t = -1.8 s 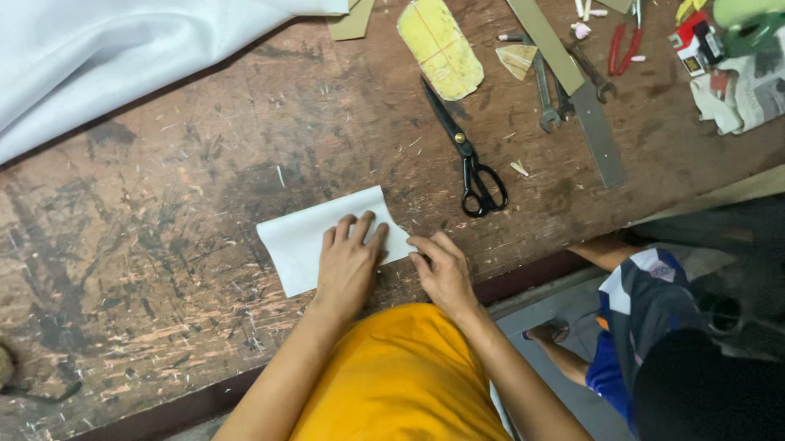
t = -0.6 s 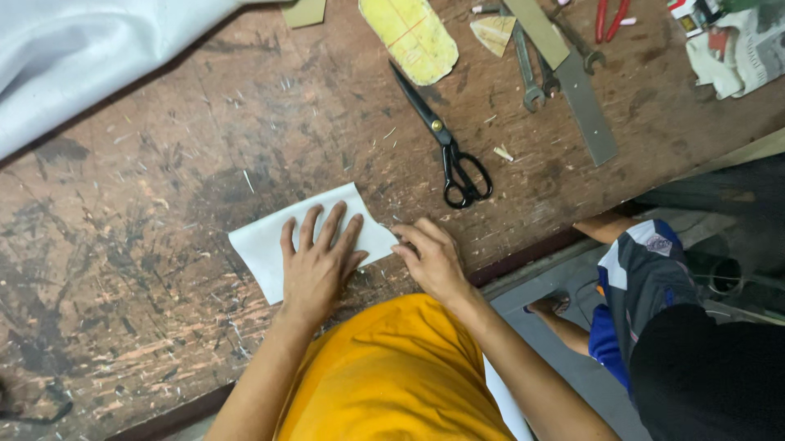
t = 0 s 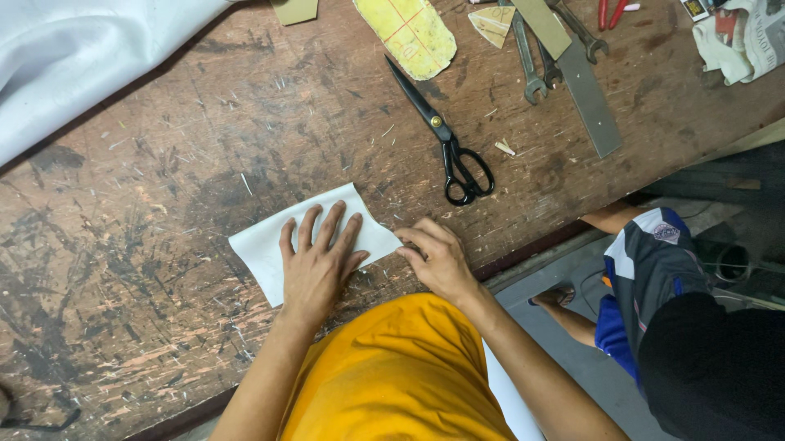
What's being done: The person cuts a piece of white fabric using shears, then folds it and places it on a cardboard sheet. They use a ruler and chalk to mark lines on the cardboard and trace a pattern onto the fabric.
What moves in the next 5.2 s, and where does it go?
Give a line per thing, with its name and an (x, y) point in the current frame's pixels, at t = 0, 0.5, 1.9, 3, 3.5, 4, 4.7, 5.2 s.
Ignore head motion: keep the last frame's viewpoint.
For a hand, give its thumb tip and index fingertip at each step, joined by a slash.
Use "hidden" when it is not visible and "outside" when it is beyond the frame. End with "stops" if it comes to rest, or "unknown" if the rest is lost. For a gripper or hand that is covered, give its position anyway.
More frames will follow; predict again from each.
black tailor's shears: (442, 131) (442, 131) (472, 304) (452, 302) (453, 302) (454, 300) (473, 282) (460, 272)
left hand: (367, 255)/(357, 215) (369, 252)/(357, 206) (372, 253)/(359, 192) stops
right hand: (399, 251)/(397, 233) (450, 194)/(459, 166) (519, 339)/(488, 330) (476, 346)/(461, 319) (478, 348)/(467, 321) (480, 341)/(468, 312) (516, 318)/(498, 299) (509, 288)/(481, 287)

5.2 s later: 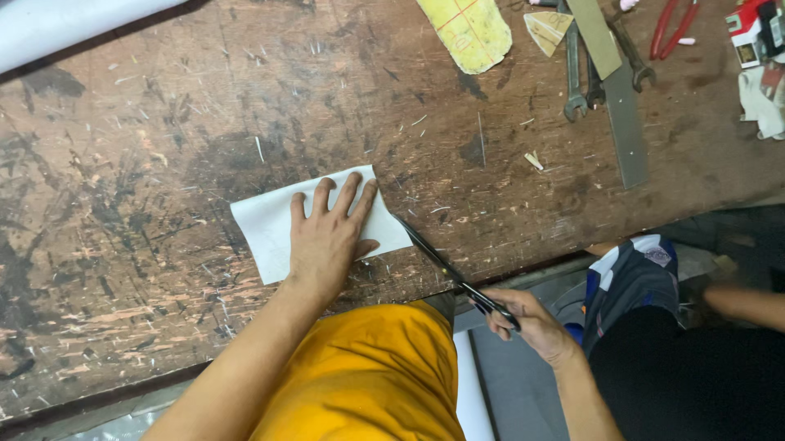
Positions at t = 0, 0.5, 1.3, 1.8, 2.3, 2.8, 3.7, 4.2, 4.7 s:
small white and tan fabric piece: (315, 223) (315, 223) (315, 223) (315, 223) (315, 223) (315, 223) (315, 223) (307, 224) (314, 193)
black tailor's shears: (457, 278) (448, 277) (424, 282) (415, 284) (412, 278) (411, 272) (487, 161) (484, 169) (484, 169)
left hand: (373, 245)/(370, 179) (373, 245)/(371, 181) (375, 245)/(373, 180) (380, 246)/(367, 172) (382, 244)/(370, 171) (383, 244)/(371, 171) (378, 240)/(366, 178) (348, 271)/(343, 230) (342, 212)/(333, 214)
right hand: (502, 303)/(473, 297) (482, 318)/(461, 294) (442, 330)/(436, 303) (428, 332)/(425, 306) (424, 326)/(424, 298) (421, 322)/(421, 297) (484, 217)/(498, 193) (372, 232)/(386, 220) (366, 174)/(372, 179)

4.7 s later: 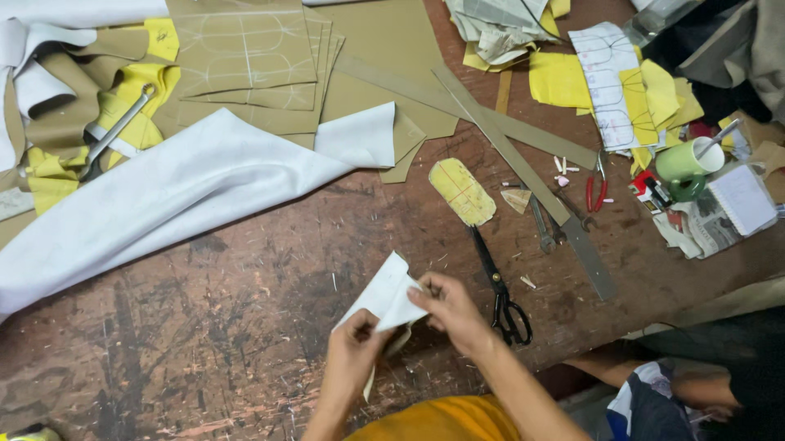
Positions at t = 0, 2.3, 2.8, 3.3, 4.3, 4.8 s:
small white and tan fabric piece: (383, 306) (376, 284) (418, 280) (406, 278) (379, 310) (390, 316)
left hand: (385, 328)/(377, 330) (324, 290)/(307, 272) (418, 294)/(410, 258) (410, 321)/(395, 278) (364, 314)/(363, 295) (359, 309)/(363, 294)

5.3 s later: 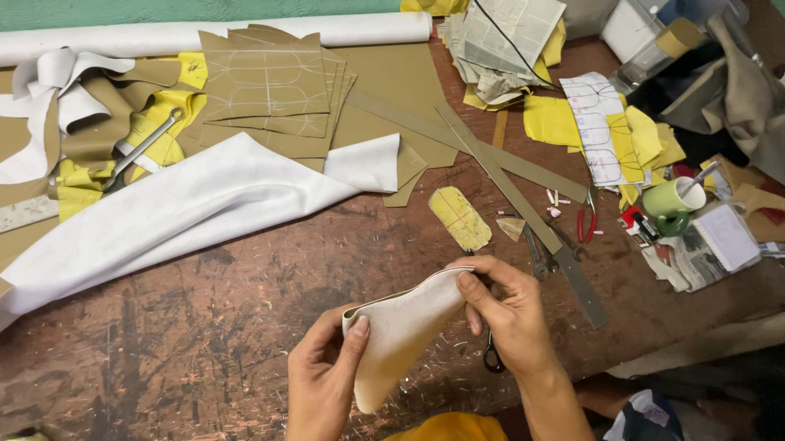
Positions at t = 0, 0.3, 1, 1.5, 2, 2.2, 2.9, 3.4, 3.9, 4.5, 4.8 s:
small white and tan fabric piece: (399, 331) (397, 333) (398, 336) (393, 342) (407, 290) (393, 308) (331, 345) (354, 342) (374, 368) (371, 348) (372, 352)
left hand: (363, 322)/(369, 310) (362, 324)/(369, 314) (363, 333)/(367, 320) (359, 335)/(363, 324) (416, 341)/(411, 301) (414, 326)/(407, 313) (230, 305)/(229, 303) (244, 317)/(245, 314) (278, 344)/(278, 342) (302, 332)/(299, 339) (307, 334)/(306, 324)
right hand: (461, 279)/(449, 269) (461, 278)/(451, 265) (472, 274)/(465, 266) (470, 282)/(461, 278) (424, 322)/(418, 311) (426, 320)/(421, 306) (434, 340)/(428, 328) (462, 331)/(449, 315) (462, 331)/(454, 325) (415, 315)/(416, 299) (419, 322)/(422, 312)

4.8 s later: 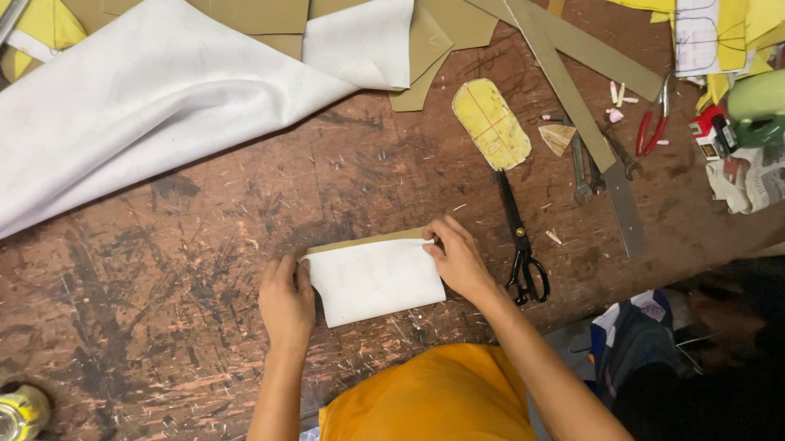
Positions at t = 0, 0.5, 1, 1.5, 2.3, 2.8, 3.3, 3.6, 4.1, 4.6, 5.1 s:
small white and tan fabric piece: (375, 278) (378, 274) (377, 274) (378, 275) (377, 273) (378, 272) (385, 271) (362, 242) (396, 300) (407, 275) (426, 286)
left hand: (303, 262)/(301, 251) (306, 257)/(302, 248) (305, 255)/(299, 245) (308, 252)/(300, 244) (307, 254)/(298, 247) (307, 253)/(304, 250) (330, 275)/(329, 240) (379, 299)/(399, 237) (406, 307)/(380, 206) (407, 297)/(405, 215) (375, 293)/(374, 275)
right hand: (426, 245)/(429, 234) (427, 239)/(431, 227) (426, 242)/(427, 225) (425, 240)/(426, 225) (423, 231)/(425, 223) (424, 231)/(426, 225) (450, 247)/(447, 237) (421, 281)/(416, 249) (418, 281)/(414, 255) (424, 283)/(420, 270) (512, 268)/(507, 256)

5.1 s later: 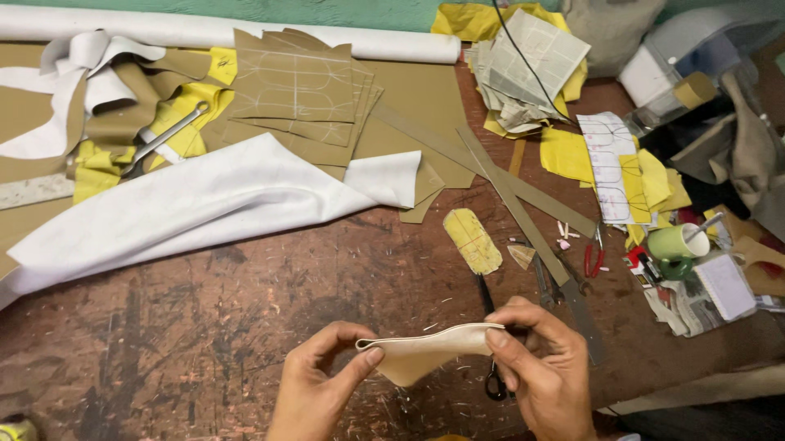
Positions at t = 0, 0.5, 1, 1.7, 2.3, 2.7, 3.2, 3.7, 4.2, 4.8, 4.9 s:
small white and tan fabric piece: (423, 350) (403, 358) (336, 396) (336, 419) (353, 409) (359, 411) (342, 405) (374, 390) (368, 362) (357, 371) (365, 365)
black tailor's shears: (492, 333) (492, 333) (489, 326) (462, 402) (474, 399) (478, 403) (500, 394) (448, 355) (441, 331) stops
left hand: (377, 356)/(376, 343) (358, 353)/(364, 344) (338, 372)/(333, 365) (381, 397)/(380, 387) (393, 395)/(388, 387) (396, 393)/(392, 387) (357, 390)/(349, 387) (376, 386)/(375, 377) (332, 357)/(335, 348) (303, 354)/(301, 343) (311, 357)/(305, 338)
right hand: (494, 335)/(490, 324) (482, 351)/(482, 339) (473, 301)/(494, 285) (411, 408)/(404, 394) (419, 401)/(419, 394) (426, 401)/(433, 402) (461, 365)/(465, 369) (407, 336)/(406, 308) (428, 378)/(418, 349) (426, 342)/(427, 313) (427, 347)/(428, 312)

